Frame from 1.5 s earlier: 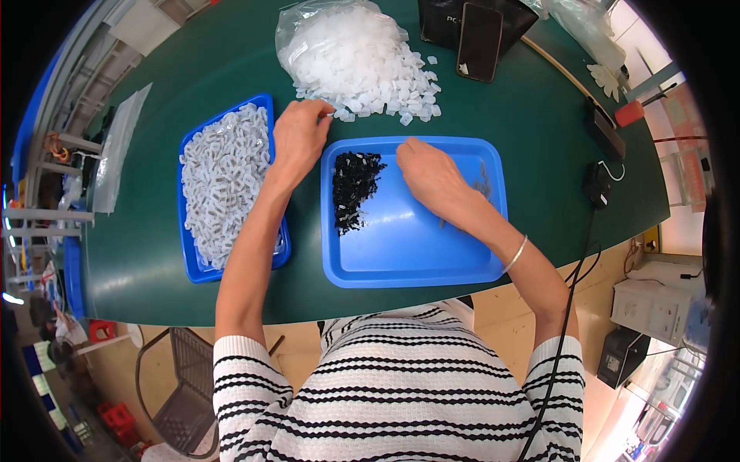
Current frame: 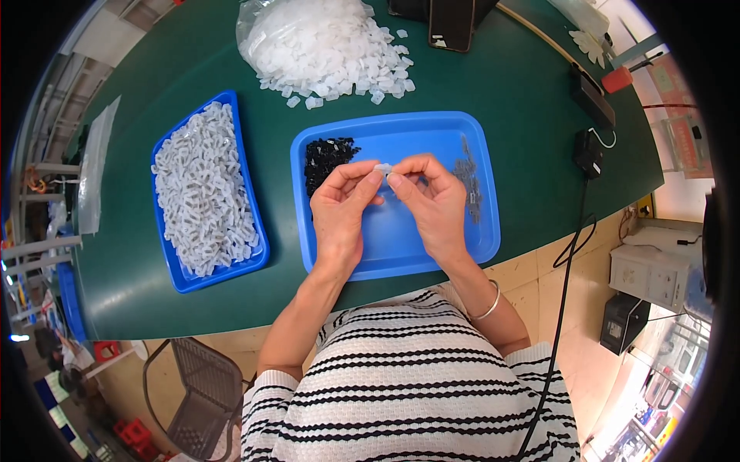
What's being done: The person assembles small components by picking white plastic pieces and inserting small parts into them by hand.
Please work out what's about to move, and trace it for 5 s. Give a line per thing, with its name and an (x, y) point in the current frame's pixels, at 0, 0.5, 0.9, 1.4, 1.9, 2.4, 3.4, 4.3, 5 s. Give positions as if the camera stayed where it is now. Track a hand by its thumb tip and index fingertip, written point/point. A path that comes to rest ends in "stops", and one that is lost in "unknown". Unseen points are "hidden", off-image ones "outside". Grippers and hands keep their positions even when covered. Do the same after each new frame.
small white plastic piece: (384, 170) (384, 175) (384, 179) (389, 191) (377, 209) (380, 194) (383, 196) (380, 194) (363, 200)
tiny black insert: hidden hidden (386, 181) (390, 192) (377, 209) (380, 194) (383, 195) (381, 195) hidden
left hand: (377, 176)/(376, 168) (377, 187)/(374, 178) (380, 189)/(375, 174) (384, 196)/(383, 187) (370, 212)/(373, 203) (375, 198)/(376, 189) (378, 196)/(380, 190) (378, 199)/(378, 189) (351, 202)/(354, 190)
right hand: (390, 180)/(393, 174) (385, 184)/(389, 176) (390, 185)/(400, 156) (393, 197)/(400, 167) (460, 168)/(457, 162) (446, 173)/(444, 169) (446, 169)/(446, 166) (398, 194)/(391, 175) (377, 206)/(370, 186)

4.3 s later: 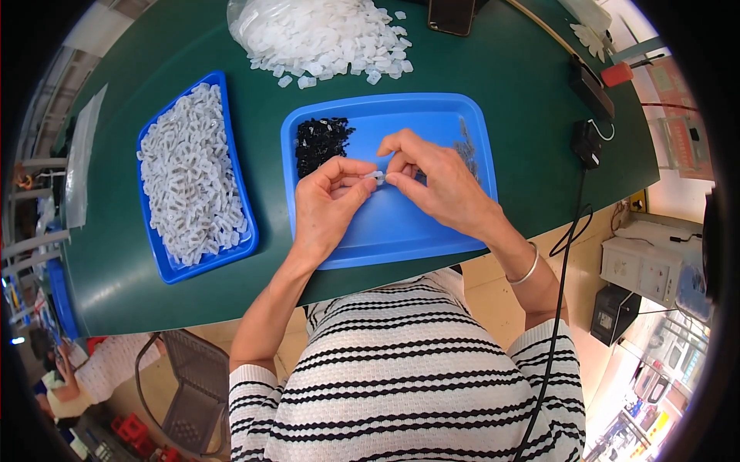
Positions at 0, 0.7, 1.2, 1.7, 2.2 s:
small white plastic piece: (376, 177) (358, 183) hidden hidden hidden
small white plastic piece: (306, 82) (306, 82) (306, 82) (305, 82) (352, 141)
left hand: (373, 182)/(373, 171) (345, 184)/(348, 172) (172, 173)/(169, 162) (298, 88)/(296, 82) (344, 140)/(348, 122)
right hand: (395, 177)/(387, 157) (373, 189)/(365, 168) (369, 131)/(360, 124) (376, 130)/(377, 127) (394, 145)/(389, 146)

